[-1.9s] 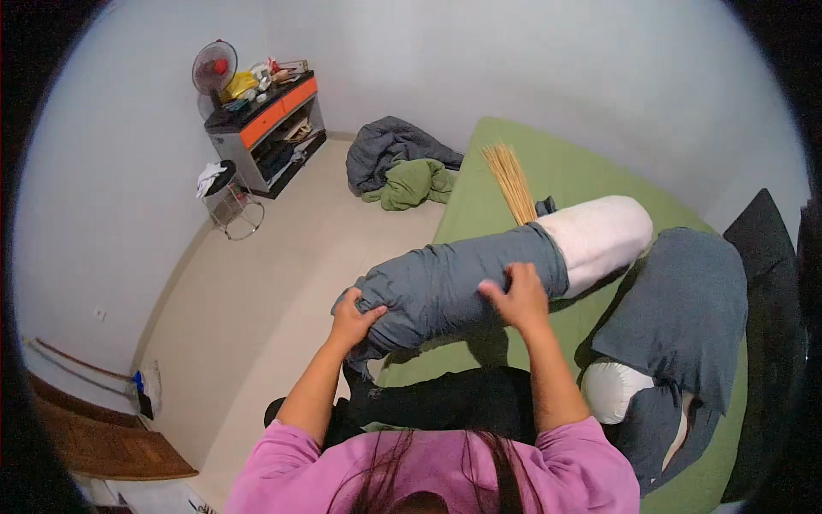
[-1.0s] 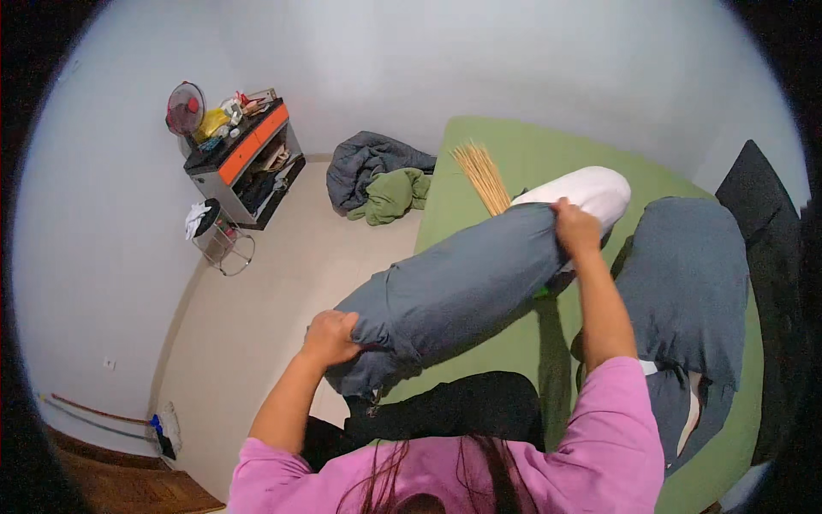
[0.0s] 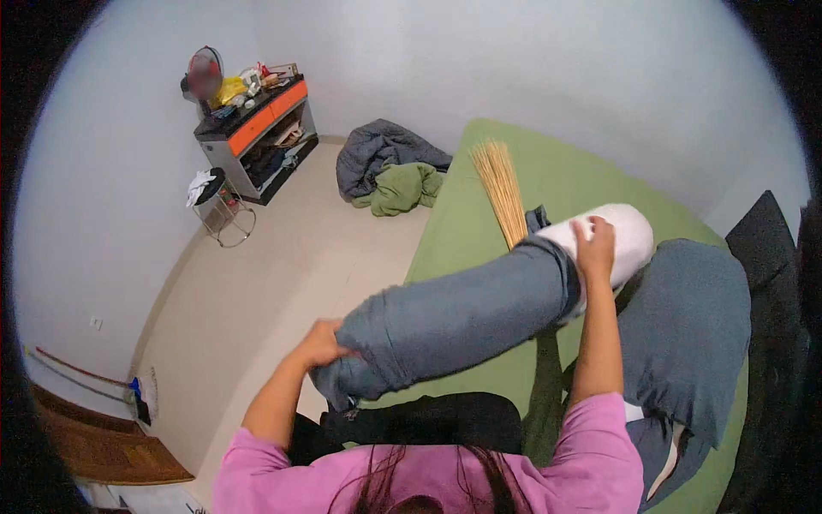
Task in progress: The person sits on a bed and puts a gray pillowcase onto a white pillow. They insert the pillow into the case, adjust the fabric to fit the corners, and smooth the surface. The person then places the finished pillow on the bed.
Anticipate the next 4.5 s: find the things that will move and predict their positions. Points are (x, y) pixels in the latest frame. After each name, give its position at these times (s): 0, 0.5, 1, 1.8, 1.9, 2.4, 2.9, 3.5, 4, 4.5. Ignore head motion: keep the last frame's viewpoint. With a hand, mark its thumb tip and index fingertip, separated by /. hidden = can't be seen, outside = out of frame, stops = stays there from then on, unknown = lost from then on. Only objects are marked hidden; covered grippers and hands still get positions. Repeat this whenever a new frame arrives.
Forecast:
white bolster pillow: (616, 240) (551, 209) (554, 195) (552, 205) (553, 205) (567, 270) (573, 256) (611, 246) (588, 234) (628, 211)
gray bolster pillowcase: (450, 319) (419, 280) (424, 282) (414, 303) (414, 293) (407, 321) (415, 293) (450, 288) (466, 309) (454, 290)
left hand: (357, 354)/(354, 333) (358, 353)/(327, 312) (345, 349)/(336, 322) (349, 378)/(334, 331) (329, 362)/(313, 308) (336, 361)/(319, 314) (350, 345)/(330, 304) (355, 295)/(348, 273) (373, 345)/(367, 304) (345, 324)/(344, 278)
right hand: (577, 227)/(592, 226) (509, 258)/(524, 253) (548, 233)/(555, 230) (534, 245)/(535, 252) (523, 223)/(522, 232) (494, 277)/(506, 276) (516, 303)/(523, 296) (570, 229)/(581, 225) (598, 231)/(608, 232) (578, 215)/(580, 235)

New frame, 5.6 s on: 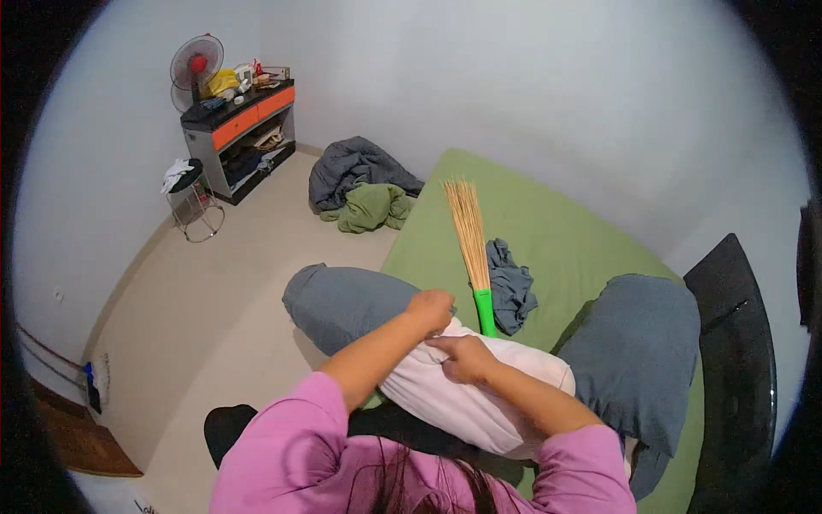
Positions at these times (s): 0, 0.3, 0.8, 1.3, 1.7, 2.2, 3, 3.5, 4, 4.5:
white bolster pillow: (462, 398) (455, 387) (476, 394) (514, 418) hidden hidden hidden (451, 389) (459, 384) (445, 394)
gray bolster pillowcase: (349, 306) (348, 302) (364, 324) (370, 333) (441, 383) (457, 377) (455, 377) (448, 383) (455, 375) (438, 381)
left hand: (447, 317)/(447, 310) (402, 342)/(399, 340) (424, 377)/(414, 386) (294, 326)/(325, 322) (401, 376)/(404, 355) (394, 355)/(386, 332) (398, 321)/(398, 311) (385, 360)/(381, 357) (384, 360)/(381, 347) (382, 354)/(379, 347)
right hand: (447, 367)/(435, 344) (454, 344)/(468, 328) (450, 348)/(455, 295) (474, 381)/(473, 324) (486, 383)/(476, 343) (454, 324)/(462, 292) (471, 326)/(475, 327) (463, 353)/(475, 353) (471, 322)/(473, 319) (428, 348)/(418, 325)

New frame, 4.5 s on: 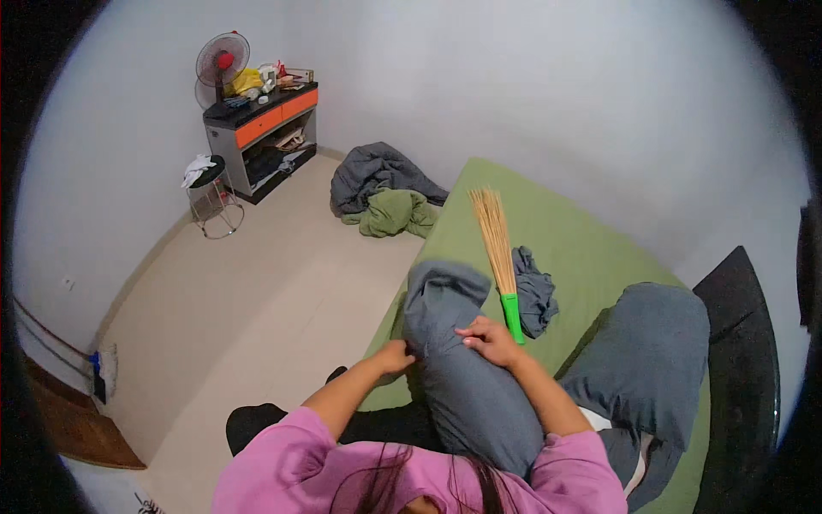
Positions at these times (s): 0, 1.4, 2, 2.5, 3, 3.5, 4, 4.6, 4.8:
white bolster pillow: (475, 392) (471, 406) (488, 401) (478, 385) (481, 379) (475, 389) (449, 283) (430, 214) (432, 381)
gray bolster pillowcase: (469, 379) (463, 390) (485, 387) (477, 372) (481, 366) (474, 379) (477, 385) (491, 343) (427, 375)
left hand: (413, 353)/(409, 347) (503, 335)/(501, 328) (482, 350)/(477, 342) (439, 323)/(435, 315) (453, 354)/(447, 347) (439, 332)/(437, 327) (430, 358)/(426, 337) (424, 300)/(423, 283) (388, 291)/(383, 276)
right hand: (465, 346)/(457, 324) (466, 299)/(463, 295) (498, 330)/(502, 322) (504, 319)/(508, 307) (509, 333)/(512, 320) (503, 327)/(495, 318) (510, 320)/(508, 310) (488, 286)/(526, 244) (419, 335)/(440, 302)

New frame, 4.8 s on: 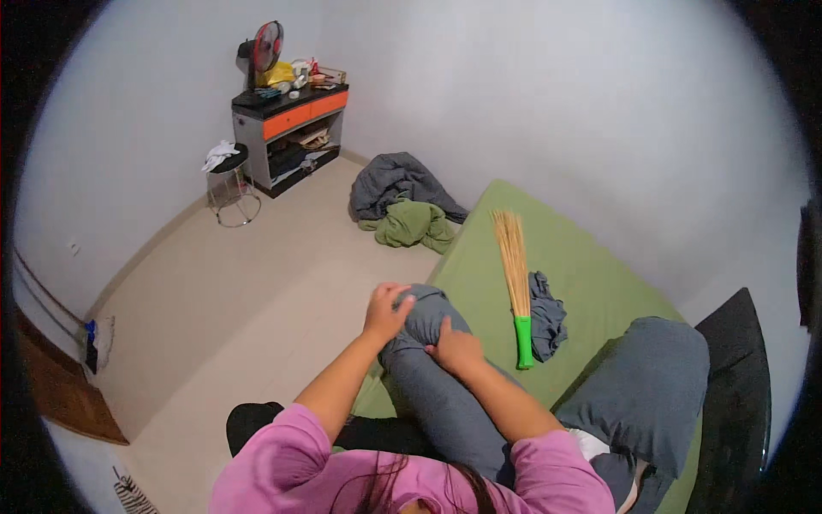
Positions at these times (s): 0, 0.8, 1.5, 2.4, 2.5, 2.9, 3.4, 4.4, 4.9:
white bolster pillow: (443, 392) (454, 384) (421, 288) (420, 285) (421, 287) (474, 386) outside (604, 307) (615, 311)
gray bolster pillowcase: (439, 385) (450, 378) (456, 382) (456, 379) (458, 380) (473, 383) (486, 397) (490, 342) (486, 338)
left hand: (408, 300)/(404, 285) (435, 328)/(433, 328) (421, 320)/(419, 309) (369, 313)/(369, 310) (391, 328)/(392, 321) (434, 290)/(420, 280) (400, 305)/(390, 303) (388, 350)/(374, 348) (394, 317)/(383, 324)
right hand: (435, 346)/(457, 315) (443, 319)/(433, 304) (452, 326)/(450, 306) (446, 326)/(447, 317) (446, 327)/(447, 318) (519, 393)/(531, 366) (609, 438)/(603, 456) (423, 363)/(448, 360) (517, 340)/(521, 340)

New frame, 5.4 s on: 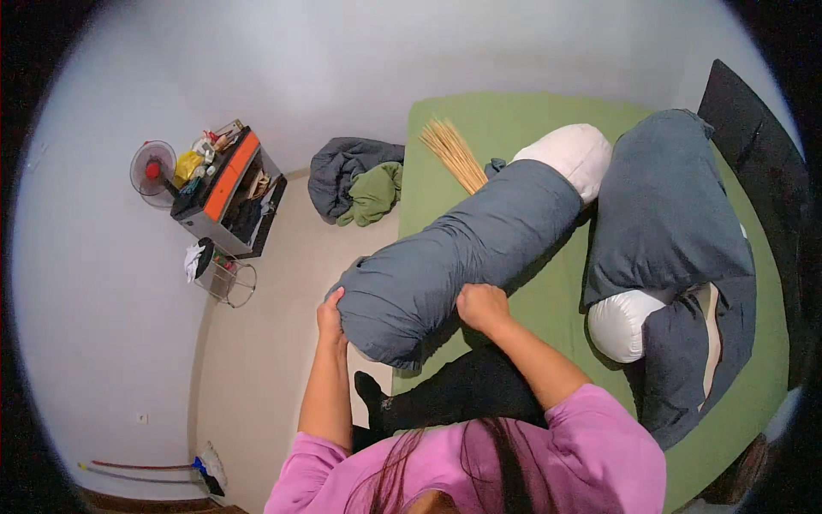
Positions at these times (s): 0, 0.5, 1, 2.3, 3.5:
white bolster pillow: (572, 154) (566, 153) (558, 158) (533, 161) (565, 165)
gray bolster pillowcase: (460, 257) (448, 257) (456, 278) (459, 290) (466, 272)
gray rectangular pillow: (665, 212) (665, 212) (665, 212) (665, 212) (703, 208)
left hand: (341, 288)/(349, 286) (339, 278)/(344, 276) (381, 361)/(375, 363) (398, 377)/(384, 362) (365, 326)/(356, 335)
right hand: (461, 296)/(470, 298) (486, 233)/(497, 218) (524, 213)/(525, 198) (524, 208)/(526, 209) (766, 243)/(773, 252)

